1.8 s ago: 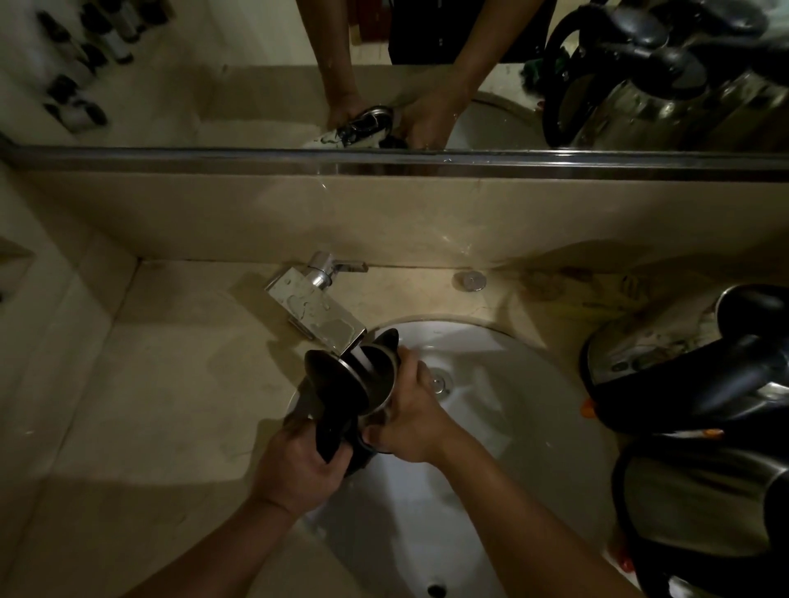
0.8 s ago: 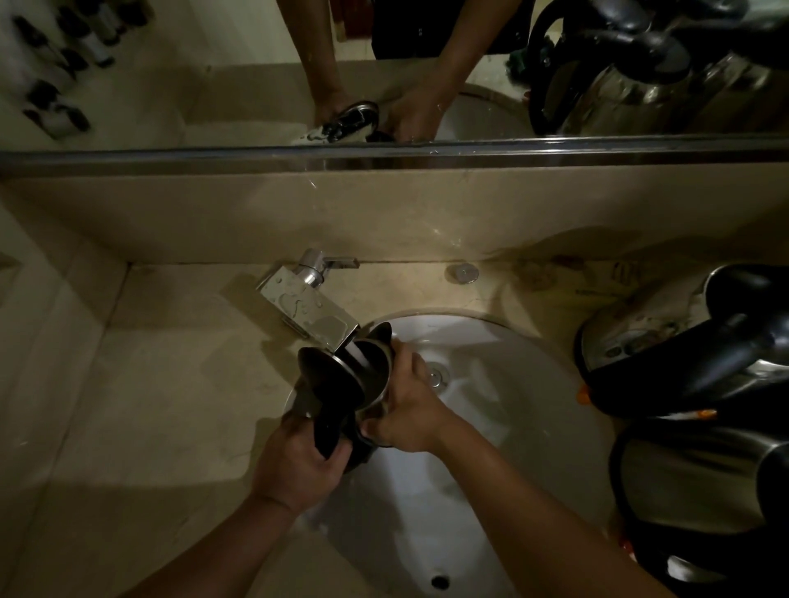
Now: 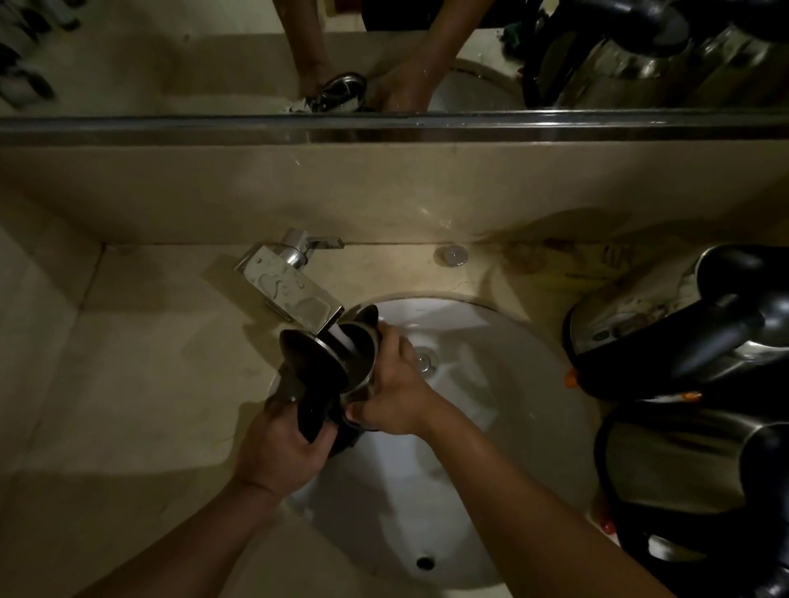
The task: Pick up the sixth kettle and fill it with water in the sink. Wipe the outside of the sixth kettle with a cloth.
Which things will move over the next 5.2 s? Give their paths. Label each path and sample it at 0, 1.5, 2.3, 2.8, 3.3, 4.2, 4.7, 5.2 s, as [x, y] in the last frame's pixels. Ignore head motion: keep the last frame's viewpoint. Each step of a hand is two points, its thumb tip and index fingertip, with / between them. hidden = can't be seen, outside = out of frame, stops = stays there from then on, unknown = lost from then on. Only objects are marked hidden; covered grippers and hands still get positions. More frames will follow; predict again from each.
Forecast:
steel kettle with black lid and handle: [330, 374] [336, 375] [363, 380] [376, 395] [386, 397] [419, 469] [395, 571] [334, 553]
green cloth: hidden hidden hidden outside outside [505, 586] [503, 399] [484, 401]
left hand: [329, 420]/[308, 421] [330, 419]/[308, 422] [340, 416]/[308, 418] [343, 434]/[313, 431] [380, 445]/[341, 407] [394, 485]/[375, 522] outside/[407, 589] outside/[346, 522]
right hand: [346, 413]/[374, 325] [349, 419]/[380, 322] [319, 233]/[314, 255] [372, 456]/[380, 379] [540, 589]/[547, 563] outside [666, 266]/[512, 288] [551, 344]/[473, 291]

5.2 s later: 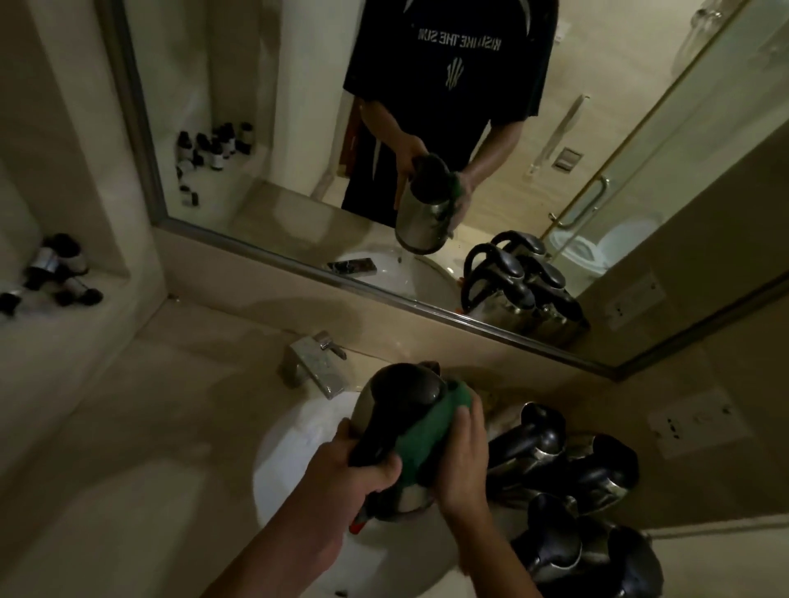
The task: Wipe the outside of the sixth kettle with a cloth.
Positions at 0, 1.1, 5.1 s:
steel kettle with black lid and handle: [404, 438] [387, 421] [422, 415]
left hand: [401, 467]/[395, 444] [384, 449]/[388, 419] [408, 448]/[397, 408]
right hand: [462, 399]/[442, 384] [423, 407]/[422, 377] unknown

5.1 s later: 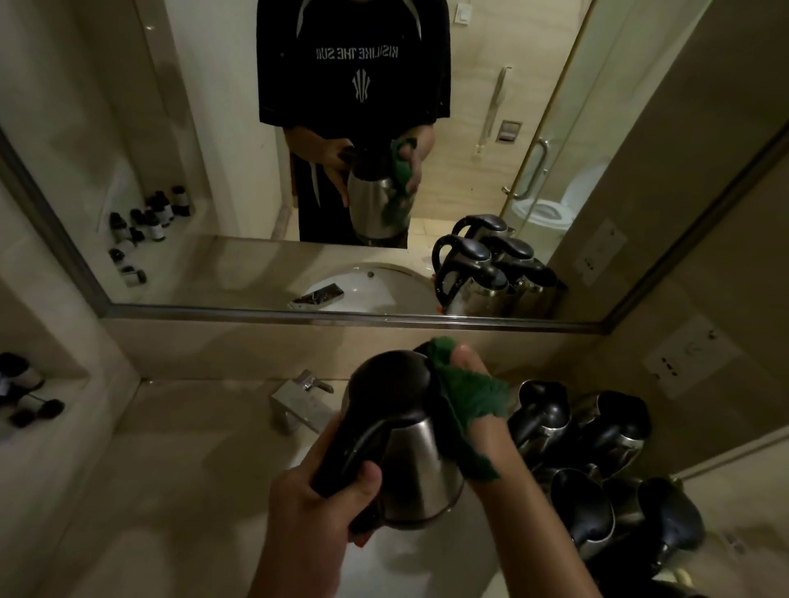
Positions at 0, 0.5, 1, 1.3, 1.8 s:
steel kettle with black lid and handle: [399, 438] [433, 434] [513, 432] [561, 507] outside
green cloth: hidden hidden [549, 519] [583, 585] outside
left hand: [388, 479]/[376, 436] [368, 398]/[367, 394] [455, 398]/[430, 394] [516, 488]/[512, 476] outside

